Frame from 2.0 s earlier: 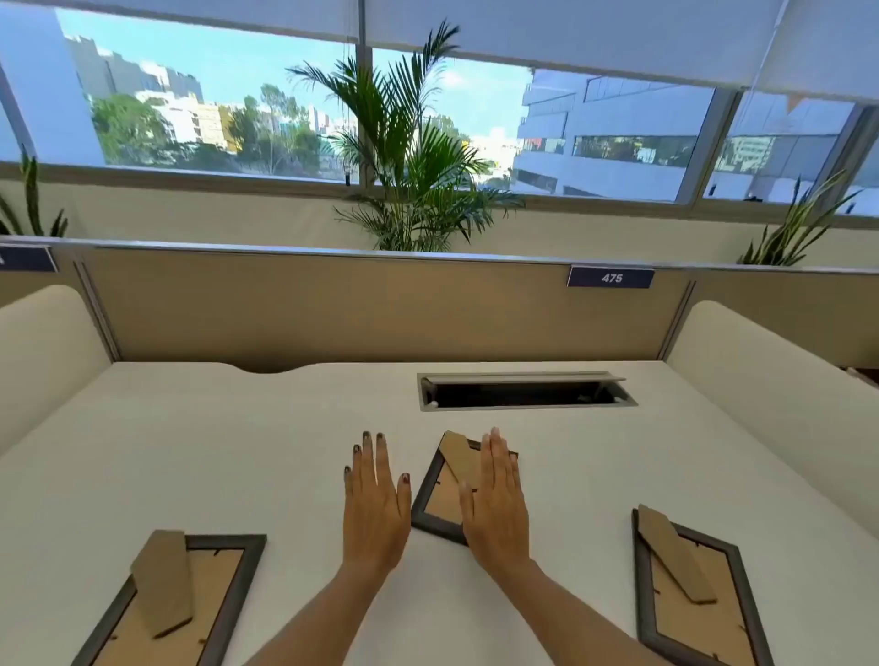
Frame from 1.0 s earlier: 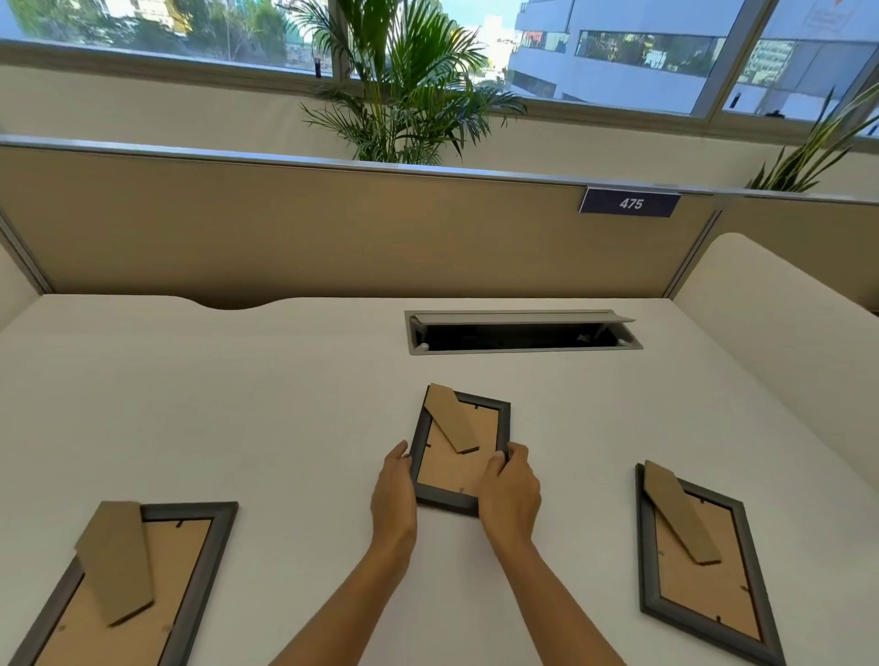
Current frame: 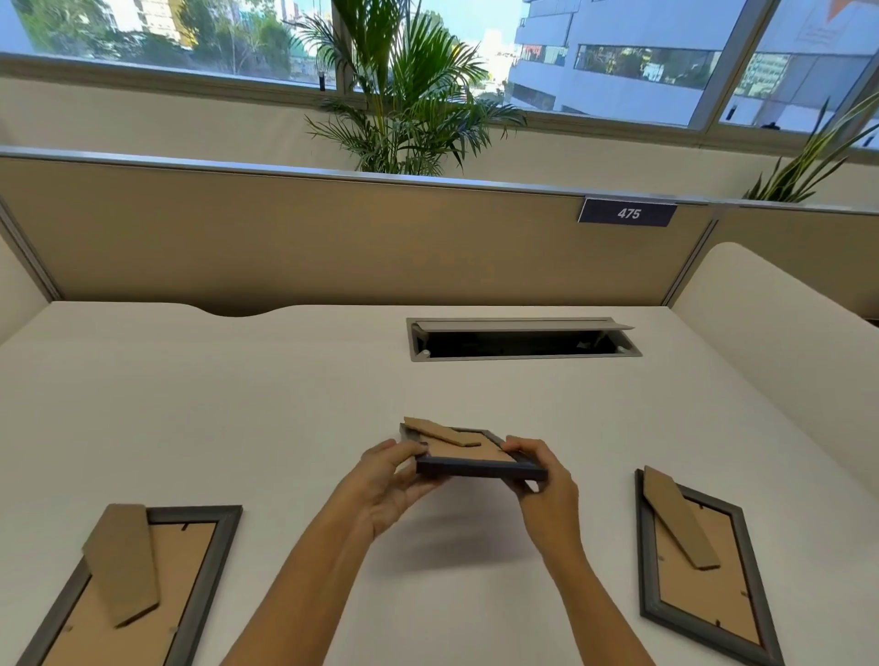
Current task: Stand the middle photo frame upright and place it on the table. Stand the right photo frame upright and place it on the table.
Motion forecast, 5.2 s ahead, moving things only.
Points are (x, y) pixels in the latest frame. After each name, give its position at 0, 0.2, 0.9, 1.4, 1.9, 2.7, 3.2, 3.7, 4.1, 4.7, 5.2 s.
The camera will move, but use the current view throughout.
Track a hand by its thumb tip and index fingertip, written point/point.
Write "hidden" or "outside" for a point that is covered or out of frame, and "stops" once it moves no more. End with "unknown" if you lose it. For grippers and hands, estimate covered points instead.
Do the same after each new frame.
brown photo frame with flower picture: (470, 450) (473, 445) (460, 447) (457, 442) (456, 445) (456, 443) (454, 433) stops
left hand: (431, 457)/(416, 449) (436, 438)/(429, 433) (389, 414)/(418, 420) (387, 402)/(420, 435) (388, 413)/(419, 450) (397, 419)/(429, 423) (393, 424)/(415, 419) (393, 431)/(415, 422) (384, 436)/(383, 419) (514, 486)/(500, 448) (636, 562)/(612, 516)
right hand: (507, 478)/(503, 449) (512, 458)/(505, 439) (502, 433)/(502, 414) (499, 428)/(507, 407) (501, 431)/(506, 409) (495, 430)/(503, 411) (486, 453)/(490, 438) (485, 452)/(492, 438) (488, 456)/(505, 433) (662, 524)/(651, 488) (740, 612)/(764, 589)

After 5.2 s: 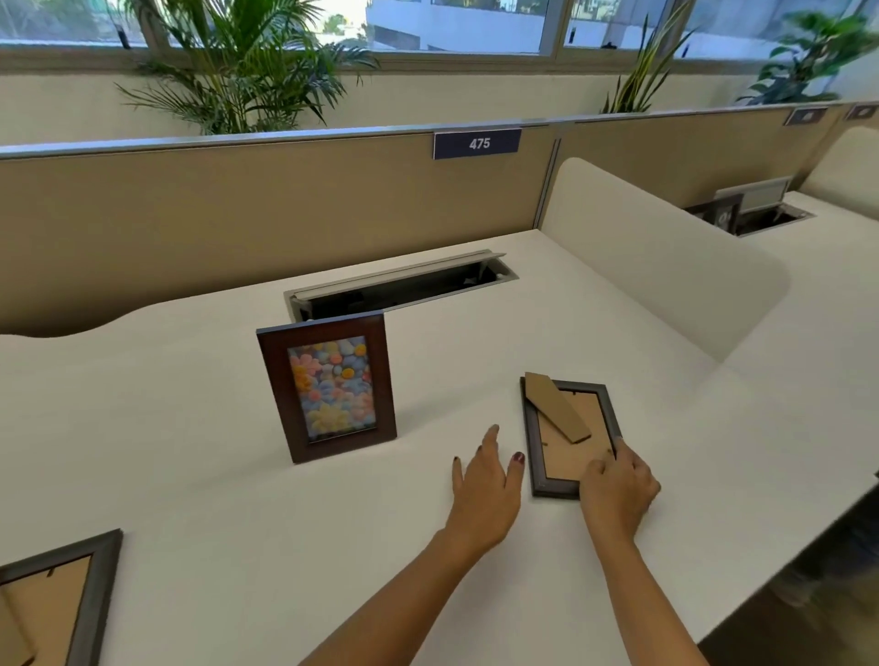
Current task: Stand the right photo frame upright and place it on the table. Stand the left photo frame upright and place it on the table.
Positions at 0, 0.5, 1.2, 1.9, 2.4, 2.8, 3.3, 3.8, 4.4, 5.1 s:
black photo frame with birthday picture: (573, 437) (552, 435) (532, 423) (521, 416) (522, 410) (544, 409) stops
left hand: (516, 452)/(495, 421) (518, 431)/(511, 434) (480, 400)/(487, 405) (451, 373)/(488, 391) (463, 376)/(493, 389) (491, 368)/(516, 379) (491, 369)/(518, 378) (489, 379)/(486, 358) (279, 475)/(290, 448) outside
right hand: (604, 465)/(621, 441) (617, 473)/(605, 444) (564, 432)/(570, 417) (570, 395)/(580, 381) (572, 382)/(581, 366) (594, 377)/(606, 371) (589, 377)/(603, 368) (594, 370)/(619, 358) (381, 456)/(382, 445) outside/(124, 642)

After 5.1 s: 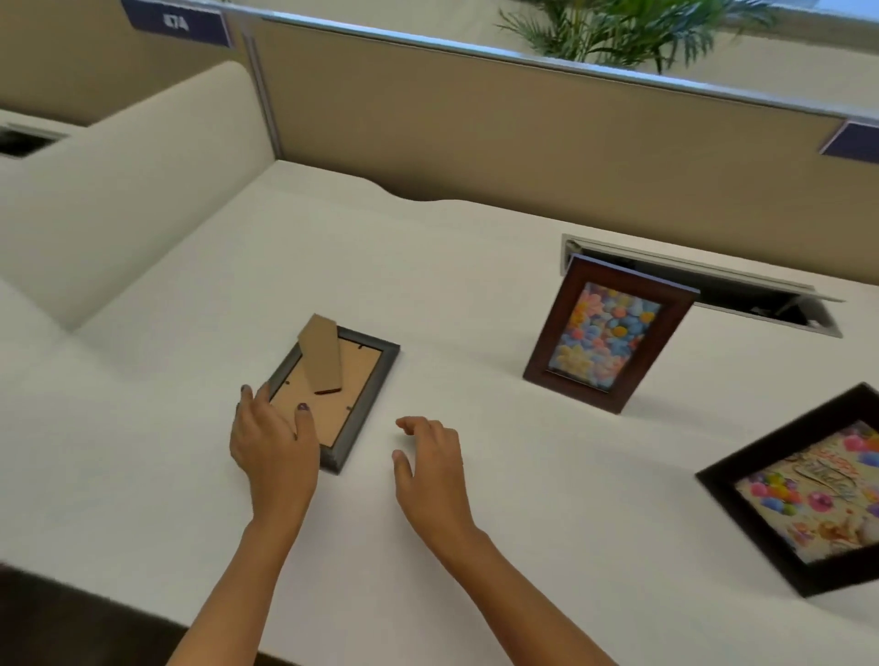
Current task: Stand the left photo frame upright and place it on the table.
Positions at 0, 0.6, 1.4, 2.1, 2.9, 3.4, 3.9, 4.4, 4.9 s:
brown photo frame with emoji picture: (324, 389) (329, 397) (349, 407) (372, 392) (351, 390) (345, 389) (337, 395) (336, 396) (340, 388)
left hand: (298, 408)/(264, 387) (283, 433)/(258, 416) (281, 395)/(300, 405) (232, 381)/(322, 382) (266, 382)/(309, 383) (267, 389)/(302, 387) (246, 398)/(292, 386) (273, 420)/(293, 403) (281, 420)/(295, 402)
right hand: (398, 448)/(396, 417) (380, 453)/(380, 420) (397, 417)/(384, 392) (424, 382)/(418, 361) (392, 362)/(393, 342) (383, 357)/(387, 337) (377, 376)/(390, 351) (388, 421)/(392, 395) (393, 419)/(387, 398)

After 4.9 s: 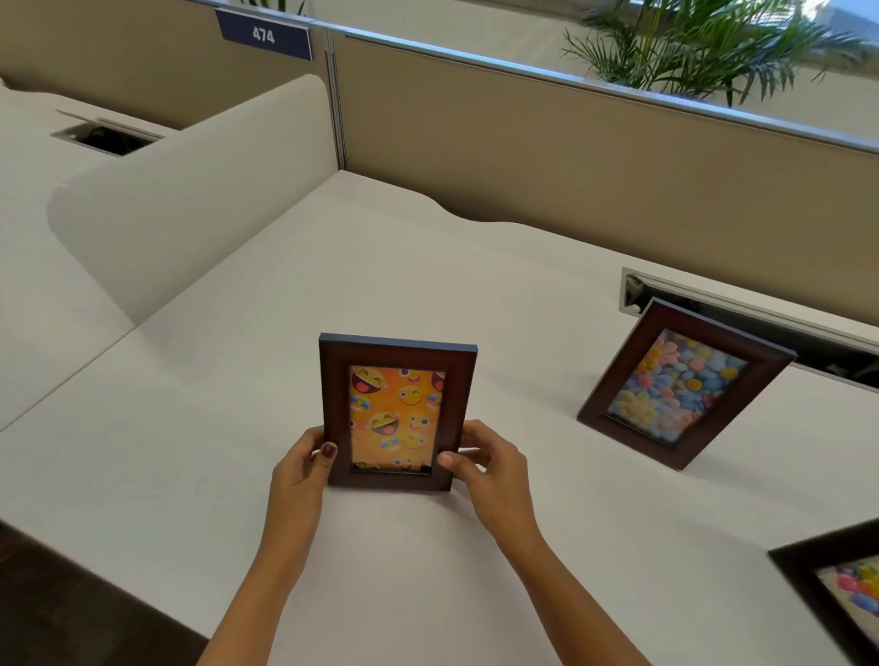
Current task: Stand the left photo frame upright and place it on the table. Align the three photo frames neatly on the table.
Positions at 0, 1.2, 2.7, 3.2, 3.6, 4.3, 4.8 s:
brown photo frame with flower picture: (677, 386) (677, 386) (677, 386) (677, 386) (677, 386) (666, 390) (601, 338)
brown photo frame with emoji picture: (394, 415) (358, 190) (351, 198) stops
left hand: (332, 441)/(348, 425) (314, 197)/(326, 191) (371, 199)/(385, 180) (530, 297)/(549, 284) (612, 363)/(624, 351) (606, 384)/(620, 374) (540, 333)/(547, 317)
right hand: (444, 453)/(442, 432) (376, 219)/(387, 212) (420, 212)/(432, 197) (606, 305)/(614, 287) (749, 428)/(795, 409) (700, 435)/(720, 419) (627, 378)/(647, 364)

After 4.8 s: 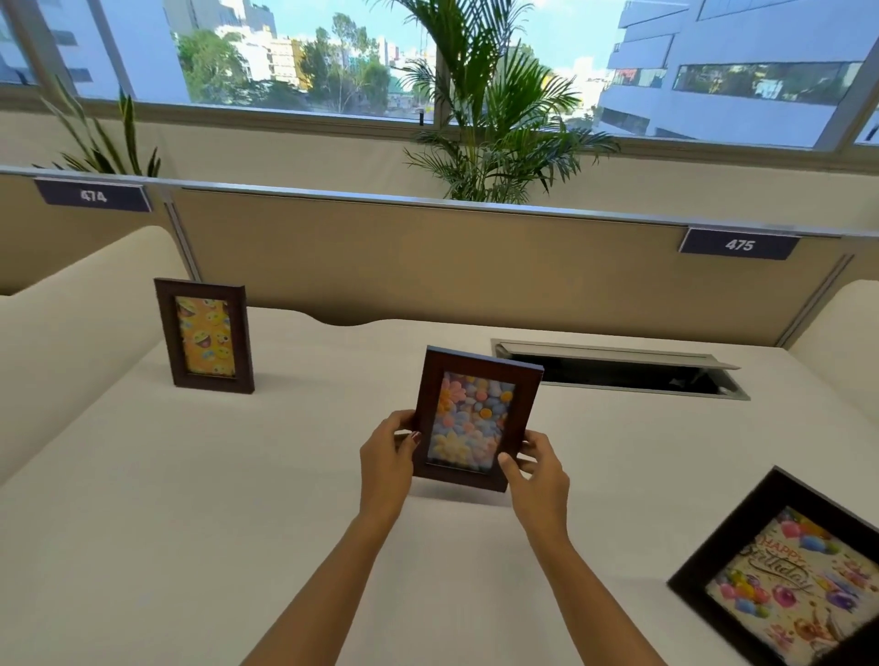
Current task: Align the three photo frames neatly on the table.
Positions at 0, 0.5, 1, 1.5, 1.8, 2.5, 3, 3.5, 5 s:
brown photo frame with flower picture: (470, 420) (335, 354) (305, 352) (305, 350) (301, 347) stops
black photo frame with birthday picture: (797, 584) hidden hidden hidden hidden hidden hidden hidden (755, 569)
left hand: (412, 431)/(416, 414) (275, 369)/(280, 351) (253, 367)/(251, 351) (256, 373)/(248, 353) (261, 388)/(228, 370) (271, 387)/(228, 376) (269, 394)/(231, 380) (342, 401)/(299, 376) (695, 555)/(698, 536)
right hand: (501, 452)/(514, 434) (363, 378)/(374, 362) (330, 368)/(340, 354) (329, 367)/(340, 353) (326, 364)/(338, 349) (322, 369)/(336, 353) (332, 390)/(356, 357) (390, 383)/(418, 341) (822, 661)/(844, 650)

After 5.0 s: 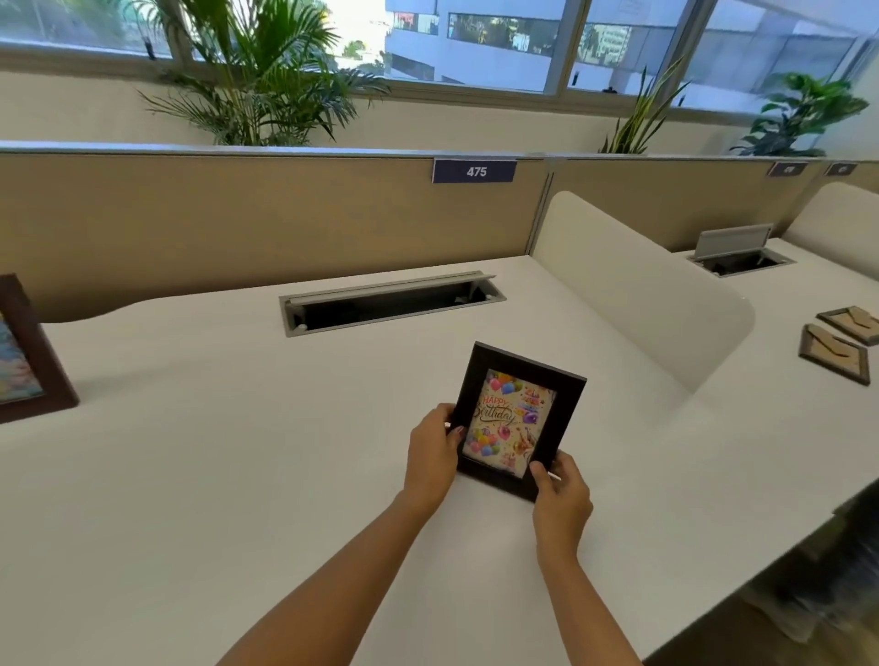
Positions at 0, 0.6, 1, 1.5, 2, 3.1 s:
black photo frame with birthday picture: (510, 422) (332, 370) (216, 345) (161, 343) (144, 341) (131, 329)
left hand: (457, 426)/(459, 411) (273, 391)/(273, 372) (157, 374)/(151, 355) (107, 373)/(97, 359) (98, 387)/(68, 358) (114, 414)/(81, 385)
right hand: (538, 463)/(551, 450) (368, 401)/(380, 385) (263, 370)/(271, 357) (208, 361)/(218, 348) (193, 358)/(204, 346) (183, 368)/(197, 347)

